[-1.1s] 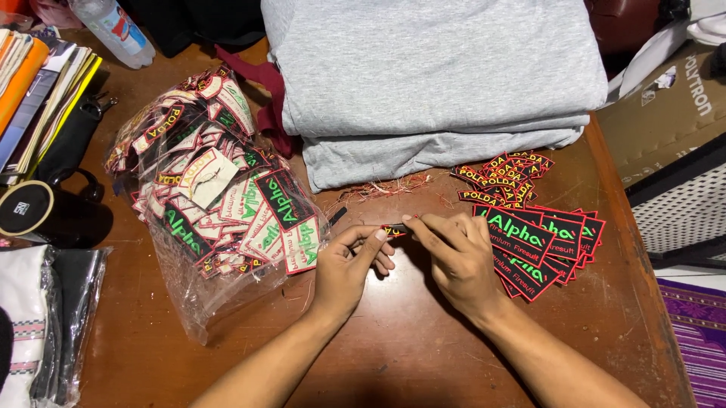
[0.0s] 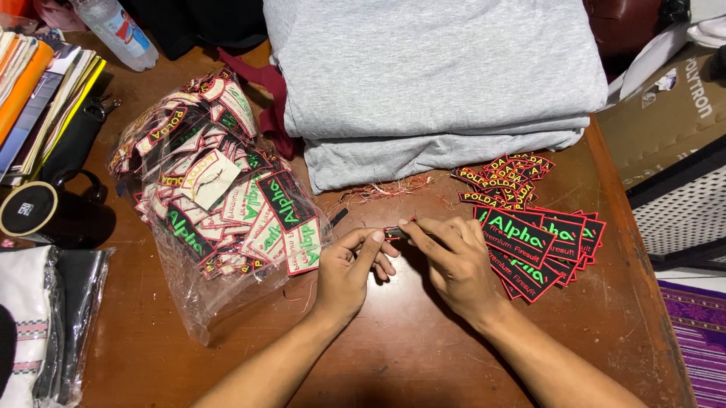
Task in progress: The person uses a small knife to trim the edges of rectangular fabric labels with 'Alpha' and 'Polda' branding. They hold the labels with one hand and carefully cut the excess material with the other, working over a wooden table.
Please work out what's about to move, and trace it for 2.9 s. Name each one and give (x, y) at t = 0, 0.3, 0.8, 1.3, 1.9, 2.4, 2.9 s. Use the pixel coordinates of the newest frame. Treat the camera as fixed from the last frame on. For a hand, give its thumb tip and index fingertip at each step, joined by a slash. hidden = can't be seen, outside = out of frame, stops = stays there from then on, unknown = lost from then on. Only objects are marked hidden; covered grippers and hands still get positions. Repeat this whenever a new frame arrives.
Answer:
small curved POLDA label: (394, 235) (394, 235) (396, 236) (391, 223) (402, 246) (416, 242) (411, 239)
small dark thread snips: (405, 232) (405, 232) (408, 233) (424, 215) (442, 235) (464, 222) (453, 232)
left hand: (379, 234)/(390, 237) (379, 234)/(390, 236) (381, 236)/(392, 236) (365, 226)/(376, 226) (390, 243)/(396, 245) (402, 249)/(407, 250) (401, 251)/(403, 257)
right hand: (414, 241)/(403, 229) (415, 239)/(402, 228) (416, 240)/(403, 229) (427, 223)/(422, 199) (410, 237)/(406, 236) (441, 217)/(426, 218) (419, 232)/(419, 229)

